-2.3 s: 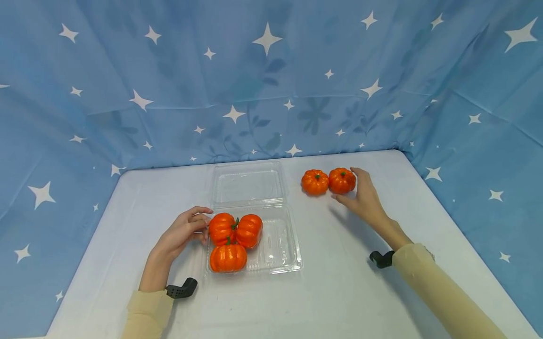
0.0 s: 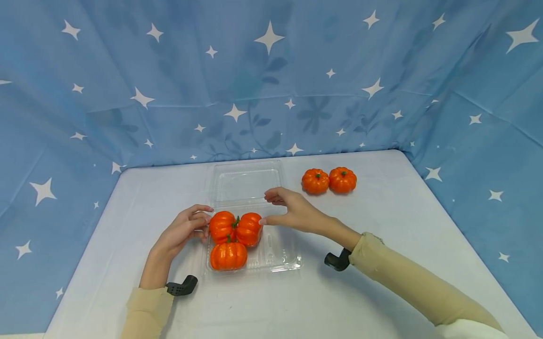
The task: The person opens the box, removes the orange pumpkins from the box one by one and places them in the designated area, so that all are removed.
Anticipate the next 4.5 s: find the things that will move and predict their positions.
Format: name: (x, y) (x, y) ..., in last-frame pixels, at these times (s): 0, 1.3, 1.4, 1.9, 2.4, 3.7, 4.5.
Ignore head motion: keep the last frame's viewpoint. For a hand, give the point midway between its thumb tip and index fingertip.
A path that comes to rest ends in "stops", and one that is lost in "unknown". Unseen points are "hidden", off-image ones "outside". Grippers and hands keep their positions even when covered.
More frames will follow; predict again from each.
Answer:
small orange pumpkin: (249, 230) (250, 230) (252, 231) (256, 233) (255, 233) (259, 223) (276, 217)
right hand: (268, 208) (254, 225) (255, 226) (260, 233) (259, 234) (264, 224) (282, 220)

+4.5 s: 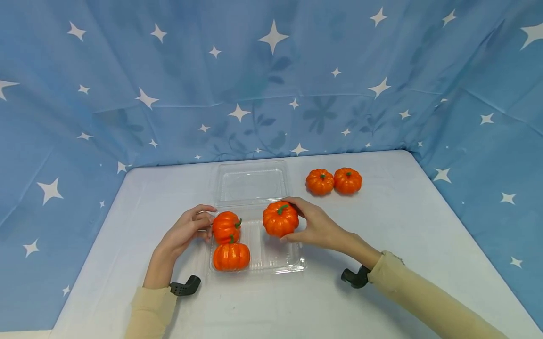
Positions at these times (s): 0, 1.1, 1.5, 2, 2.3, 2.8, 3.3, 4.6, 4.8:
small orange pumpkin: (280, 218) (302, 207) (311, 203) (322, 201) (328, 201) (338, 201) stops
right hand: (286, 221) (309, 209) (316, 205) (329, 202) (336, 202) (344, 203) (346, 204) (350, 197) (347, 196)

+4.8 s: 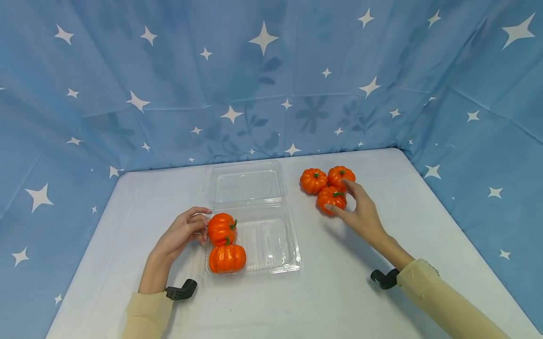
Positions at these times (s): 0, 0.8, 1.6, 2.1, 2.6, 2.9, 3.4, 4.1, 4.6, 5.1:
right hand: (340, 194) (310, 203) (281, 212) (263, 218) (248, 227) (241, 234) (238, 240) (235, 253) (234, 254) (240, 254)

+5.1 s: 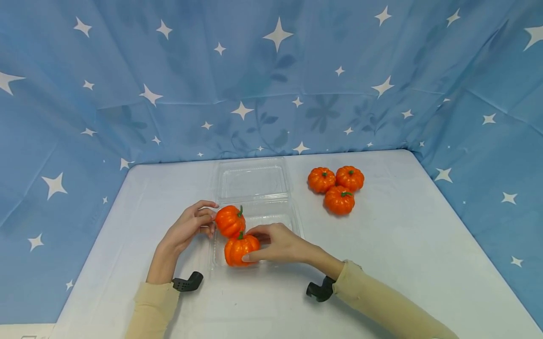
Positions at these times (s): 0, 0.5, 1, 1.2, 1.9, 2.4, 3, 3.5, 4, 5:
small orange pumpkin: (242, 250) (251, 247) (257, 237) (258, 234) (268, 222) (277, 211) (290, 199) (302, 189) (323, 177) (371, 169)
small orange pumpkin: (230, 221) (233, 223) (232, 240) (237, 244) stops
right hand: (248, 250) (257, 246) (263, 237) (266, 233) (276, 222) (286, 212) (297, 201) (311, 190) (331, 177) (381, 169)

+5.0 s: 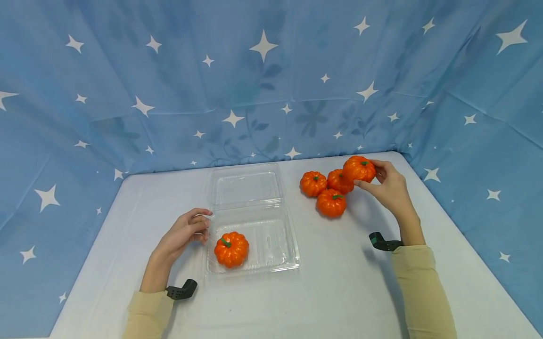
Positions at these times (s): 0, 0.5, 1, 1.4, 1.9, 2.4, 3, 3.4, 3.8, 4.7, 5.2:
small orange pumpkin: (359, 170) (375, 180) (369, 187) (356, 188) (350, 188) (344, 188) stops
small orange pumpkin: (340, 182) (340, 182) (340, 182) (331, 178) (326, 175) (323, 173) stops
small orange pumpkin: (313, 184) (313, 184) (313, 184) (305, 183) (301, 182) stops
right hand: (369, 171) (384, 182) (379, 188) (366, 189) (359, 190) (354, 189) (353, 189) (355, 187) (354, 179) (333, 181) (325, 186)

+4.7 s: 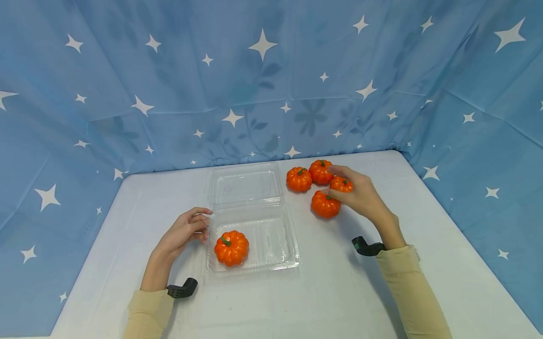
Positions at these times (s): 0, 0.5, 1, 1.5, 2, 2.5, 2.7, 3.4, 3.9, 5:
right hand: (332, 180) (324, 184) (313, 191) (302, 198) (283, 212) (261, 225) (254, 228) (237, 239) (236, 246) (238, 241)

